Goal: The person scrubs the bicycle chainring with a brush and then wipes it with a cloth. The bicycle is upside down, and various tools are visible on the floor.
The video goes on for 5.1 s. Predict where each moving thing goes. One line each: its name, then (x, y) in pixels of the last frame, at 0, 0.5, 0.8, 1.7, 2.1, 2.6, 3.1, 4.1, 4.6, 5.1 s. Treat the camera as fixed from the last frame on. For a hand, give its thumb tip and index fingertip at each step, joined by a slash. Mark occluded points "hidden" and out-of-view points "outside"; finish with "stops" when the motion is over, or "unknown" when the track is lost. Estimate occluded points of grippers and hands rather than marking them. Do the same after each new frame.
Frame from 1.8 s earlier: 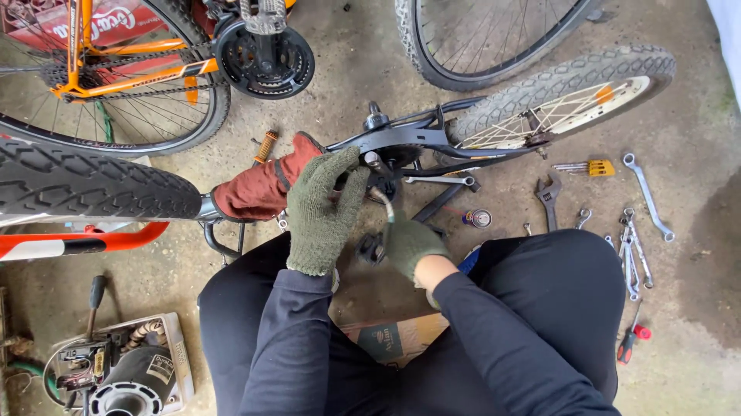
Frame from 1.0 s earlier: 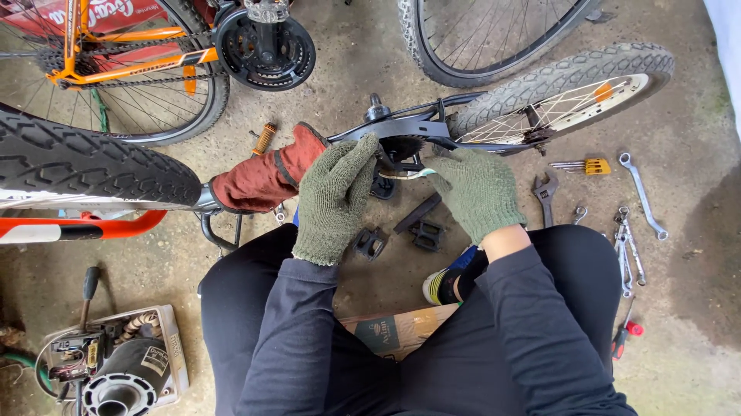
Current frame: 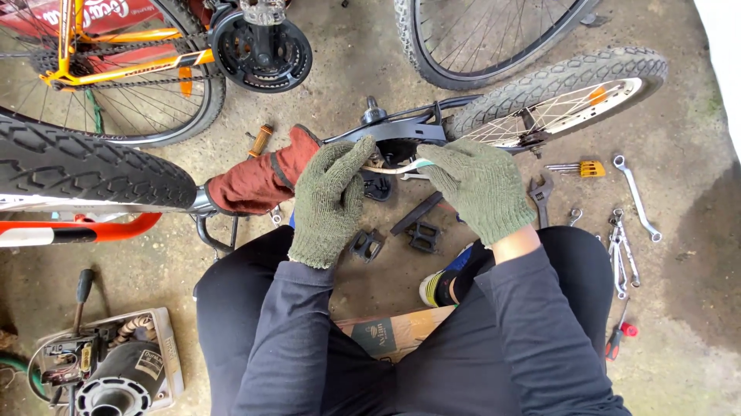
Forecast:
white and green toothbrush: (408, 168) (407, 165) (401, 175) (405, 155) (410, 148) (424, 136) (421, 143) (425, 177) (483, 102) (398, 188)
left hand: (357, 173)/(373, 140) (358, 178)/(376, 138) (358, 172)/(366, 140) (389, 168)/(378, 147) (389, 169)/(382, 149) (388, 173)/(382, 151) (389, 176)/(382, 153) (398, 170)/(388, 152) (392, 167)/(384, 146) (380, 162)/(380, 137)
right hand: (430, 175)/(422, 151) (427, 169)/(427, 140) (419, 180)/(419, 172) (427, 175)/(428, 174) (425, 177)/(435, 170) (443, 173)/(446, 163) (438, 173)/(441, 170) (449, 195)/(447, 177) (473, 148)/(463, 152) (395, 218)/(401, 202)

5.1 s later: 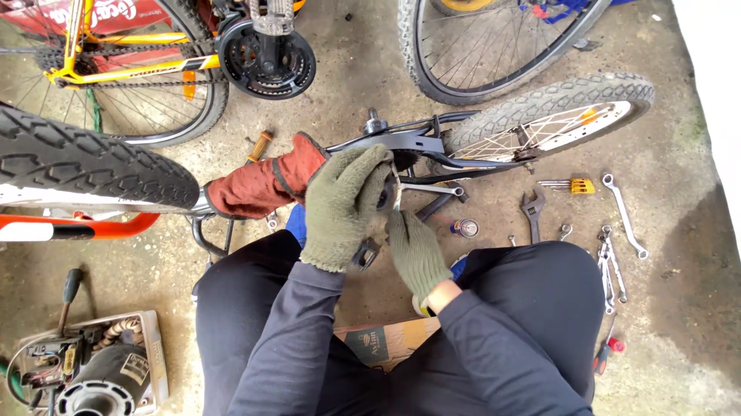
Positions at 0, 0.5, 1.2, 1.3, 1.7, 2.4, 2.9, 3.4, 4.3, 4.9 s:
white and green toothbrush: (397, 196) (398, 195) (389, 199) (395, 192) (401, 188) (389, 190) (390, 190) (370, 206) (406, 198) (378, 202)
black bicycle crank with chainring: (397, 158) (396, 158) (391, 165) (389, 163) (386, 160) (381, 159) (383, 161) stops
left hand: (386, 170)/(388, 146) (379, 173)/(382, 147) (369, 172)/(362, 153) (364, 171)/(357, 154) (326, 174)/(318, 169) (320, 181)/(315, 180) (327, 182)/(321, 179) (331, 183)/(324, 177) (358, 192)/(336, 159) (357, 193)/(339, 155)
right hand: (393, 226)/(399, 211) (390, 233)/(386, 219) (378, 240)/(380, 226) (384, 238)/(384, 220) (387, 209)/(387, 225) (380, 229)/(383, 231) (375, 218)/(378, 230) (366, 232)/(371, 238) (401, 218)/(399, 221) (373, 222)/(378, 230)

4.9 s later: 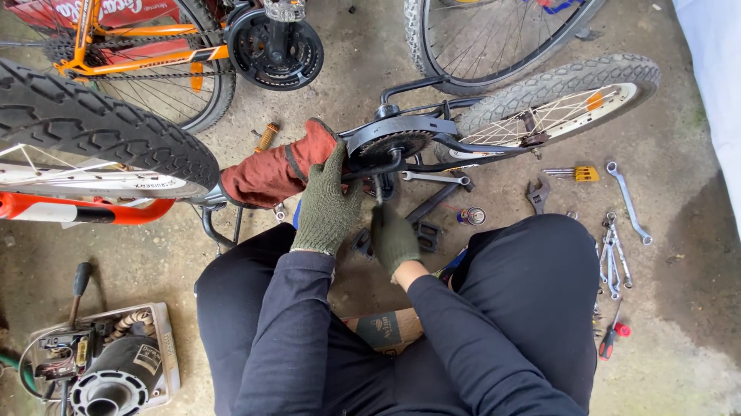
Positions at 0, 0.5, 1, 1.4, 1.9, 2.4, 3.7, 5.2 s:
white and green toothbrush: (379, 194) (397, 189) (438, 180) (442, 134) (450, 136) (440, 134) (424, 132) (452, 137)
left hand: (358, 183)/(340, 145) (355, 183)/(340, 141) (362, 182)/(342, 144) (363, 181)/(340, 145) (363, 180)/(339, 144) (363, 180)/(340, 148) (363, 171)/(336, 128) (373, 171)/(341, 128)
right hand: (375, 213)/(379, 222) (392, 216)/(396, 214) (451, 187)/(452, 178) (446, 150)/(457, 139) (454, 147)/(464, 149) (455, 147)/(462, 155) (434, 138)/(464, 141) (464, 147)/(490, 172)

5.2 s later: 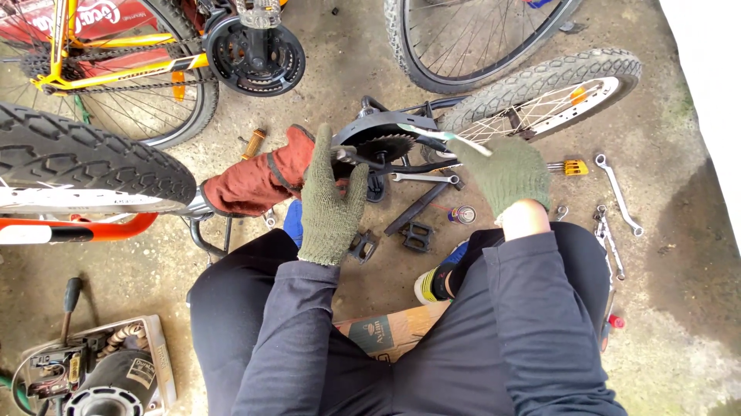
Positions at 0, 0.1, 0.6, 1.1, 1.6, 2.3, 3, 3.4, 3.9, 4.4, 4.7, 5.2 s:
white and green toothbrush: (440, 135) (440, 143) (407, 163) (473, 128) (416, 187) (417, 172) (413, 167) (412, 170) (406, 169) (408, 178) (414, 167) (411, 171)
black bicycle crank with chainring: (376, 151) (377, 151) (385, 149) (398, 145) (402, 149) (398, 147) (403, 144) (403, 142) (403, 144) (399, 143) (396, 149) (400, 151)
left hand: (361, 173)/(325, 131) (362, 173)/(332, 132) (386, 171)/(377, 145) (387, 151)/(394, 115) (418, 148)/(426, 139) (398, 147)/(405, 134) (394, 137)/(404, 130) (393, 132)/(399, 127) (385, 133)/(395, 139) (403, 150)/(406, 120) (396, 153)/(403, 138) (392, 152)/(400, 140)
right hand: (452, 145)/(480, 169) (451, 153)/(471, 174) (438, 158)/(428, 147) (505, 137)/(491, 120) (431, 183)/(431, 173) (441, 166)/(436, 158) (442, 158)/(436, 154) (441, 161)/(437, 157) (433, 167)/(427, 163) (427, 176)/(423, 168) (434, 163)/(421, 154) (429, 164)/(420, 158)

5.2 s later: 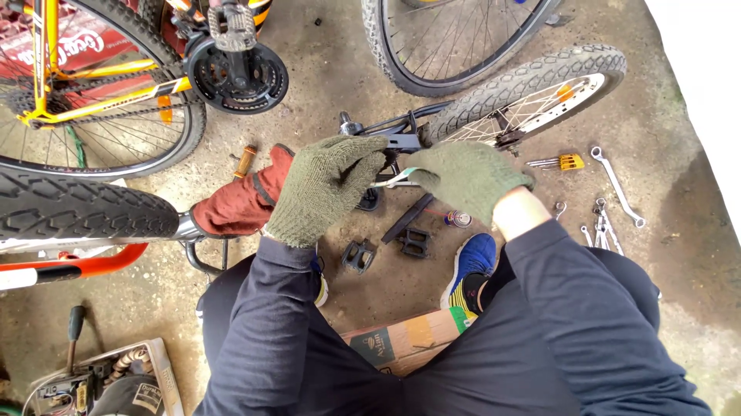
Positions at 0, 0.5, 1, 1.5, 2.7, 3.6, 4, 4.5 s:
white and green toothbrush: (398, 177) (411, 166) (405, 173) (403, 174) (408, 168) (407, 167) (407, 176) (412, 172)
right hand: (416, 169)/(407, 163) (428, 157)/(421, 153) (419, 164)/(415, 162) (420, 166)/(414, 159) (419, 164)/(411, 157) (420, 164)/(413, 155) (417, 167)/(409, 163) (417, 169)/(419, 163)

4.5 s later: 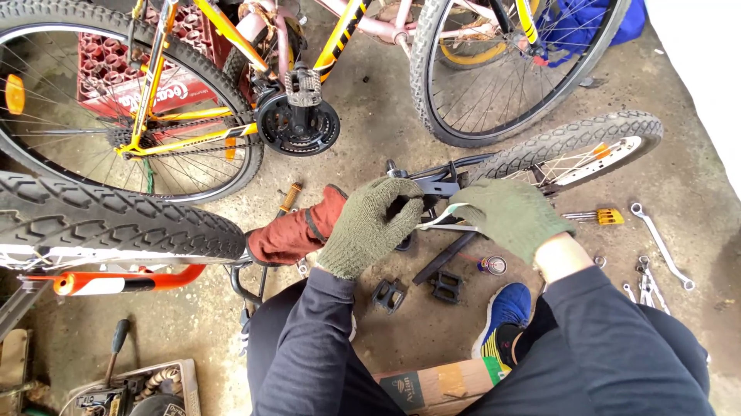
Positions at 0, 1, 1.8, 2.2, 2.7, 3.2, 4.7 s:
white and green toothbrush: (445, 214) (437, 210) (443, 209) (443, 208) (458, 202) (630, 100) (473, 189)
left hand: (421, 203)/(418, 190) (431, 206)/(442, 189) (414, 204)/(421, 193) (395, 197)/(409, 181) (417, 217)/(424, 190) (423, 213)/(421, 195) (434, 214)/(425, 192)
right hand: (451, 211)/(451, 206) (448, 210)/(447, 204) (454, 204)/(454, 196) (462, 197)/(460, 190) (486, 205)/(482, 189) (592, 143)/(582, 134) (492, 209)/(502, 216)

